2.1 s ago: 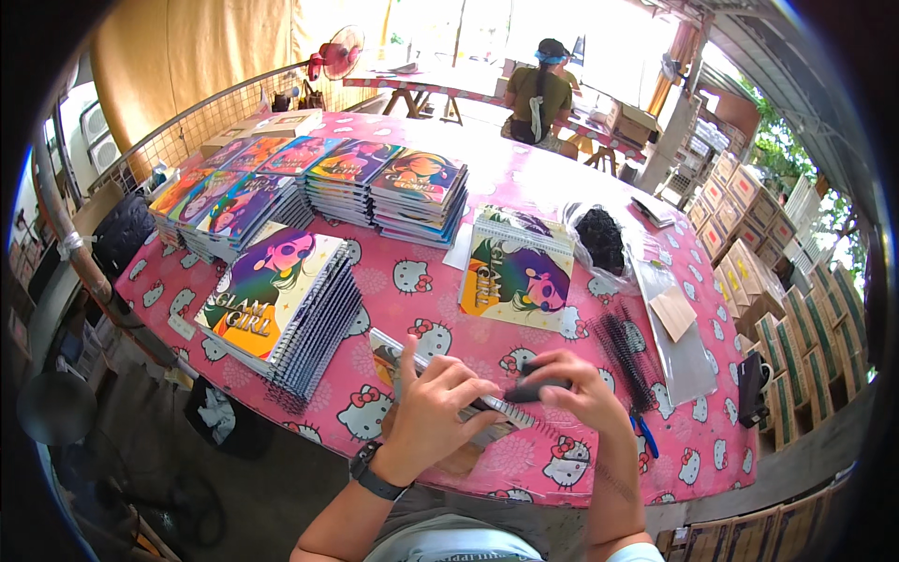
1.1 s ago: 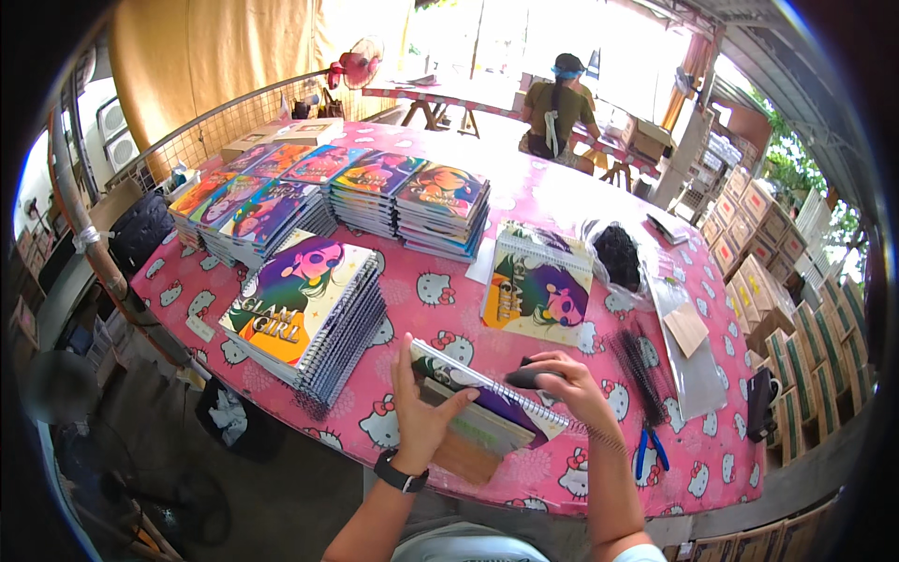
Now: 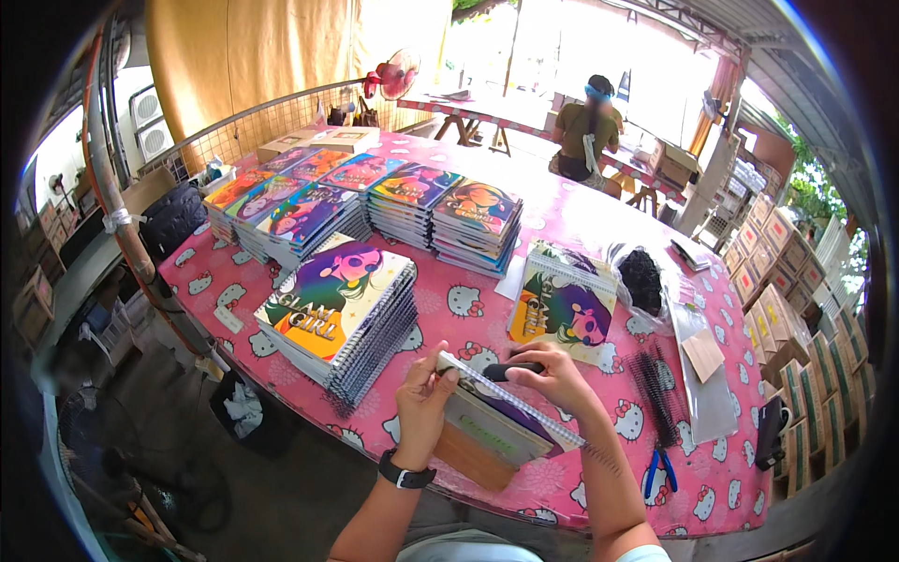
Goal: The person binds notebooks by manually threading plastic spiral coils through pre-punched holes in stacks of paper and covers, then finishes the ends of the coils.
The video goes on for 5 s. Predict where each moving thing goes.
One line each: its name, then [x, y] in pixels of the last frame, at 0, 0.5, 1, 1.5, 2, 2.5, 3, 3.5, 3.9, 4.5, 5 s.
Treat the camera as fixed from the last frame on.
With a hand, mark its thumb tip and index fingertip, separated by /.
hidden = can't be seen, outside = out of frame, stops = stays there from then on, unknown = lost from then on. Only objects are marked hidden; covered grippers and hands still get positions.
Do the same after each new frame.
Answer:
Glam Girl notebook: [506, 407] [515, 410] [550, 434] [540, 433] [328, 264] [315, 286] [344, 289] stops
Glam Girl notebook: [563, 309] [563, 309] [563, 309] [563, 309] [563, 309] [563, 309] [562, 313] [583, 318] [565, 352] [524, 402] [480, 403]
black curved coil-spinning pad: [508, 371] [498, 356] [535, 380] stops
black spiral coil: [527, 409] [522, 404] [567, 404] [543, 398] [361, 266] [369, 288] [378, 312] stops
left hand: [458, 377]/[444, 347] [460, 380]/[450, 351] [534, 389]/[540, 373] [533, 398]/[530, 383] [382, 187]/[369, 198] [391, 292]/[397, 239] [464, 365]/[460, 339] [455, 362]/[448, 336] [491, 362]/[474, 309] [463, 385]/[461, 352] [420, 353]/[419, 331]
right hand: [519, 373]/[507, 366] [505, 360]/[501, 352] [553, 416]/[558, 380] [533, 413]/[550, 391] [605, 343]/[619, 337] [589, 345]/[596, 348] [581, 339]/[587, 341] [611, 341]/[619, 342] [600, 409]/[617, 396] [552, 462]/[573, 447] [565, 404]/[589, 364]

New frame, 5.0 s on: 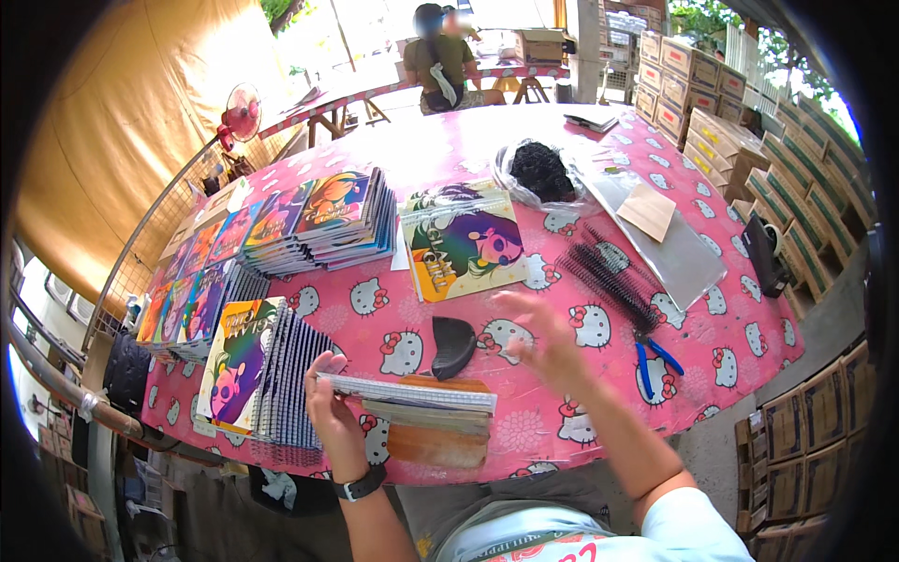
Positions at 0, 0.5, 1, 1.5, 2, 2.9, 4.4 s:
black curved coil-spinning pad: [452, 346] [452, 346] [452, 346] [452, 346] [452, 346] [452, 346] [502, 376]
black spiral coil: hidden hidden [520, 374] [540, 384] [533, 406] [535, 406] [554, 413]
left hand: [325, 379]/[322, 355] [349, 379]/[294, 352] [509, 394]/[487, 373] [484, 407]/[482, 392] [491, 409]/[490, 390] [495, 416]/[492, 398] [478, 407]/[442, 355]
right hand: [497, 352]/[504, 297] [624, 244]/[630, 223] [550, 391]/[513, 357] [529, 396]/[518, 377] [532, 417]/[510, 406] [513, 396]/[492, 367] [502, 377]/[488, 364]

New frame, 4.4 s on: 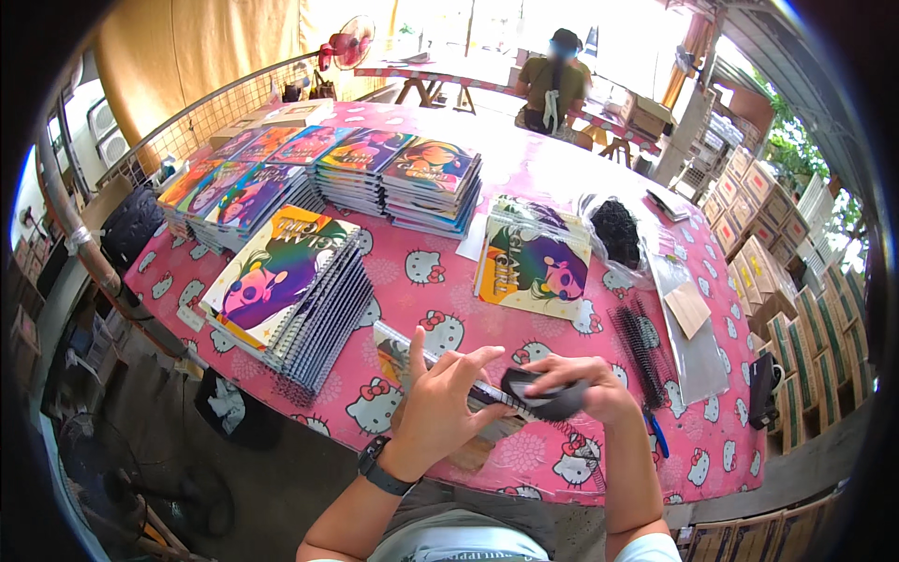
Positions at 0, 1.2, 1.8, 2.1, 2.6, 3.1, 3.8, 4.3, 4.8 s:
Glam Girl notebook: [447, 377] [451, 369] [442, 382] [439, 376] [451, 382] [451, 375] [454, 372] [464, 378] [502, 393]
black curved coil-spinning pad: [542, 393] [524, 408] [531, 404] [507, 390] [490, 355] [475, 349] [450, 330] [446, 322] [491, 336]
black spiral coil: [576, 443] hidden hidden [565, 454] [534, 414] [513, 399] [476, 373] [477, 377] [497, 352]
left hand: [506, 414]/[501, 353] [482, 387]/[489, 343] [468, 409]/[469, 388] [471, 404]/[462, 365] [466, 387]/[443, 337] [432, 359]/[380, 307] [399, 344]/[393, 316] [401, 344]/[395, 315] [464, 353]/[463, 331]
right hand: [547, 394]/[530, 378] [529, 456]/[520, 406] [537, 434]/[525, 393] [525, 416]/[513, 372] [512, 366]/[503, 354] [505, 360]/[489, 350] [476, 336]/[472, 328] [459, 328]/[444, 328] [508, 370]/[500, 333]

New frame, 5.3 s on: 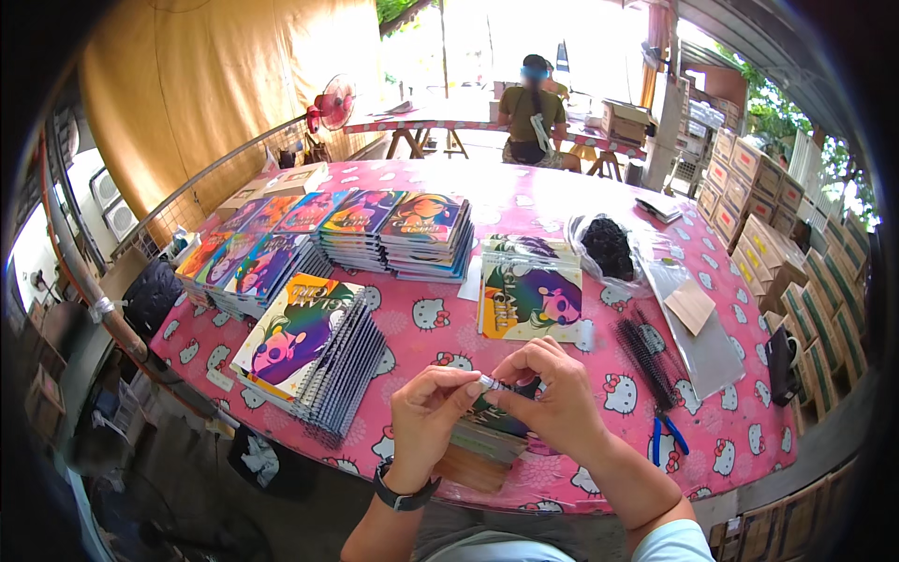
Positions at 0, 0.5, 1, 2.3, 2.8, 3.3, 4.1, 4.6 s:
Glam Girl notebook: [494, 407] [495, 407] [507, 417] [296, 331] [310, 331] [297, 334] stops
Glam Girl notebook: [531, 298] [531, 298] [531, 298] [531, 298] [531, 298] [533, 301] [489, 413] [465, 410]
black spiral coil: [493, 384] [483, 386] [502, 400] [330, 338] [345, 344] [332, 345] stops
left hand: [478, 387]/[475, 373] [468, 393]/[464, 382] [476, 401]/[471, 395] [244, 345]/[243, 338] [237, 350]/[240, 339] [225, 433]/[203, 412] [412, 392]/[408, 364] [391, 375]/[392, 358]
right hand: [494, 396]/[504, 375] [481, 400]/[478, 371] [479, 407]/[491, 389] [354, 270]/[355, 274] [352, 284]/[350, 276] [570, 313]/[582, 309] [546, 442]/[562, 432] [591, 376]/[604, 355]

